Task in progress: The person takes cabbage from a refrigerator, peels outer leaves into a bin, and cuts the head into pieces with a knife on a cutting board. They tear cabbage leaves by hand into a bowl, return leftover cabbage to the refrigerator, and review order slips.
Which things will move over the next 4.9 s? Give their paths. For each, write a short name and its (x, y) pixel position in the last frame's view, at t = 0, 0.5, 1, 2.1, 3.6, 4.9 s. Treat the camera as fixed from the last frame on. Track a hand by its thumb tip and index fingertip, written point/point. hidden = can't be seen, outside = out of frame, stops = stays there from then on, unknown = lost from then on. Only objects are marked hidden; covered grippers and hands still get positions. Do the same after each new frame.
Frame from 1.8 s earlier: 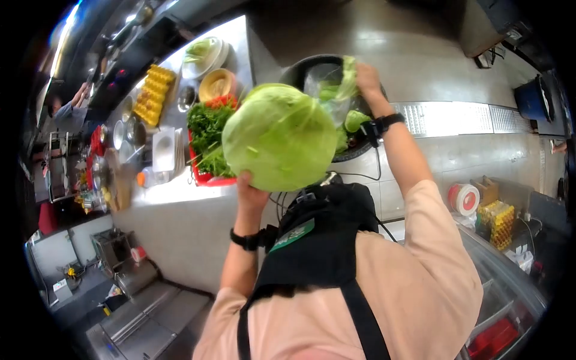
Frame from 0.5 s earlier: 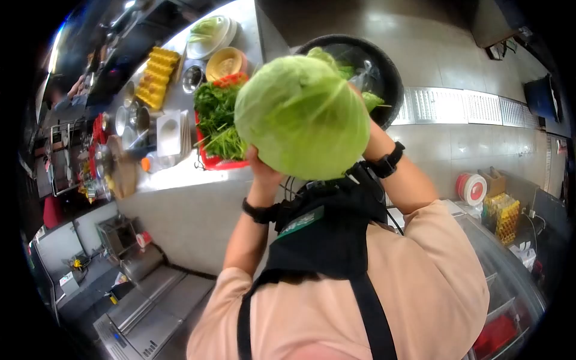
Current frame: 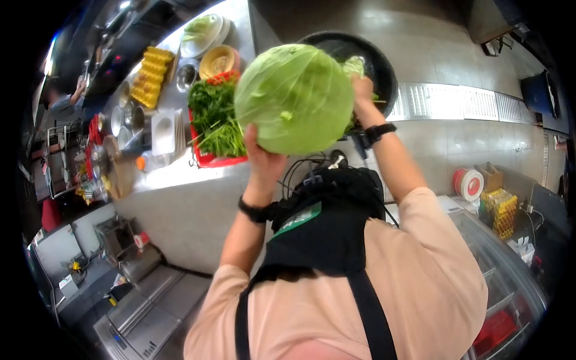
green cabbage head: (293, 99) (257, 100) (248, 106) (260, 98) (301, 145) (121, 252)
loose outer cabbage leaf: hidden hidden (276, 89) (318, 69) hidden hidden
left hand: (250, 123)/(268, 105) (232, 115)/(240, 103) (232, 122)/(226, 111) (223, 128)/(235, 110) (232, 157)/(269, 124) (126, 268)/(128, 261)
right hand: (353, 72)/(347, 75) (281, 119)/(297, 93) (282, 117)/(276, 100) (314, 69)/(309, 64) (353, 108)/(354, 99) (116, 207)/(116, 206)

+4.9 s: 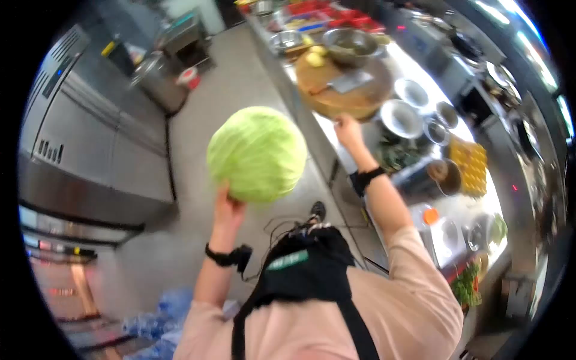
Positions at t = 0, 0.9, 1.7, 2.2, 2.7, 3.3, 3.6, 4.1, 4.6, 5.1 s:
green cabbage head: (257, 154) (332, 79) (344, 76) (346, 77) (347, 76) (346, 77) (347, 77) (345, 78) (347, 78) (355, 79)
steel cleaver: (347, 83) (359, 71) (346, 46) (347, 43) (349, 41) (345, 43) (344, 42) (343, 45) (347, 62) (356, 68)
left hand: (224, 179)/(234, 169) (315, 60)/(321, 70) (331, 77)/(341, 56) (333, 72)/(349, 59) (329, 71)/(342, 61) (326, 73)/(341, 62) (328, 73)/(342, 62) (325, 75)/(338, 64) (329, 74)/(341, 64) (334, 72)/(347, 61)
right hand: (337, 124)/(336, 120) (354, 95)/(368, 96) (341, 74)/(349, 74) (340, 67)/(347, 70) (339, 65)/(346, 67) (333, 64)/(337, 68) (331, 63)/(336, 66) (331, 67)/(335, 70) (329, 88)/(335, 87) (339, 93)/(344, 94)

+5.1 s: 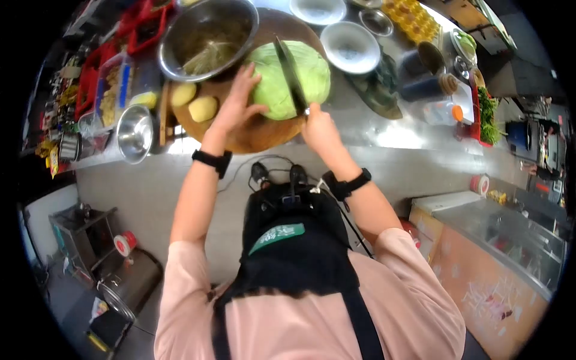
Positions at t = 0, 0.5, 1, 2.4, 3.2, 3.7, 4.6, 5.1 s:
green cabbage head: (286, 79) (263, 88) stops
steel cleaver: (291, 75) (266, 63) (88, 217) (33, 194) (32, 151) (32, 134) hidden (32, 128)
left hand: (266, 108)/(261, 76) (222, 161)/(210, 128) (130, 266)/(126, 256) (33, 205)/(33, 203) unknown
right hand: (308, 122)/(312, 116) (287, 138)/(293, 125) (110, 240)/(107, 235) (37, 201)/(37, 197) (33, 164)/(33, 162) (32, 149)/(31, 149) unknown

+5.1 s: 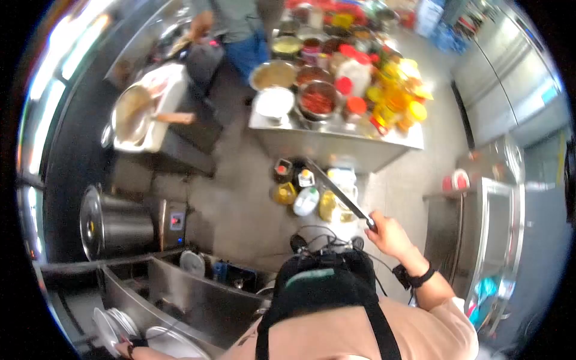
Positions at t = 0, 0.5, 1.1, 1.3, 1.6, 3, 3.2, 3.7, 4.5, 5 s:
steel cleaver: (338, 192) (463, 187) (499, 131) (500, 107) (498, 95) outside outside outside outside outside
white dish with green motif: (110, 331) (92, 270) (469, 129) (473, 104) (460, 71) outside outside outside outside outside
left hand: (106, 335)/(110, 335) (141, 325)/(131, 310) (463, 126)/(459, 122) (465, 100)/(463, 99) (453, 66)/(450, 65) outside outside outside outside outside
right hand: (367, 231)/(373, 223) (472, 220)/(474, 217) (503, 154)/(504, 155) (505, 127)/(506, 128) (503, 109)/(503, 108) outside outside outside outside outside

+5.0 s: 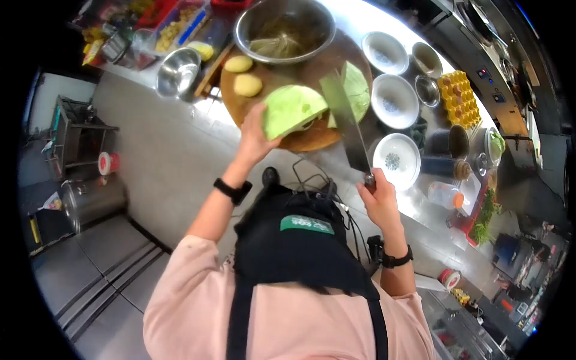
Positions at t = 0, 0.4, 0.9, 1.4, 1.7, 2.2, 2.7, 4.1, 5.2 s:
green cabbage head: (292, 110) (288, 97) (289, 90) stops
steel cleaver: (345, 123) (325, 107) (414, 134) (399, 112) (387, 98) (407, 100) (399, 101) (358, 97) (381, 98)
cut cabbage wedge: (353, 94) (353, 94) (354, 93) (354, 107) (344, 100) (354, 100) (353, 100) (354, 96) (352, 89)
left hand: (278, 135)/(264, 104) (280, 124)/(260, 99) (359, 123)/(347, 85) (339, 118)/(352, 92) (325, 113)/(339, 81) (359, 98)/(357, 84) (360, 91)/(357, 84) (337, 112)/(341, 93) (336, 106)/(343, 74)
right hand: (359, 185)/(367, 177) (334, 170)/(345, 163) (407, 190)/(412, 188) (396, 164)/(404, 161) (384, 149)/(393, 145) (398, 148)/(404, 149) (393, 148)/(401, 146) (367, 152)/(374, 147) (381, 139)/(387, 139)

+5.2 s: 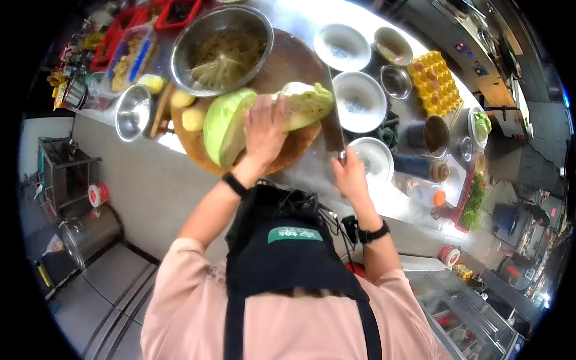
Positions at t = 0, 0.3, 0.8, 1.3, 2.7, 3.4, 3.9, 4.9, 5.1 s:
steel cleaver: (332, 112) (337, 113) (290, 114) (279, 119) (339, 157) (404, 223) (406, 211) (299, 78) (298, 80)
cut cabbage wedge: (299, 106) (293, 123) (293, 122) (291, 121) (304, 118) (321, 129) (327, 110) (243, 200) (245, 194)
left hand: (282, 130)/(281, 96) (279, 148)/(278, 124) (270, 142)/(264, 120) (271, 141)/(266, 122) (289, 135)/(289, 99) (311, 129)/(331, 112) (324, 133)/(303, 86) (235, 210)/(226, 169) (236, 205)/(229, 165)
right hand: (335, 160)/(344, 158) (340, 161)/(347, 158) (301, 176)/(310, 170) (294, 180)/(304, 178) (339, 191)/(348, 185) (397, 257)/(403, 253) (407, 249)/(411, 241) (311, 117)/(308, 107) (300, 126)/(302, 122)

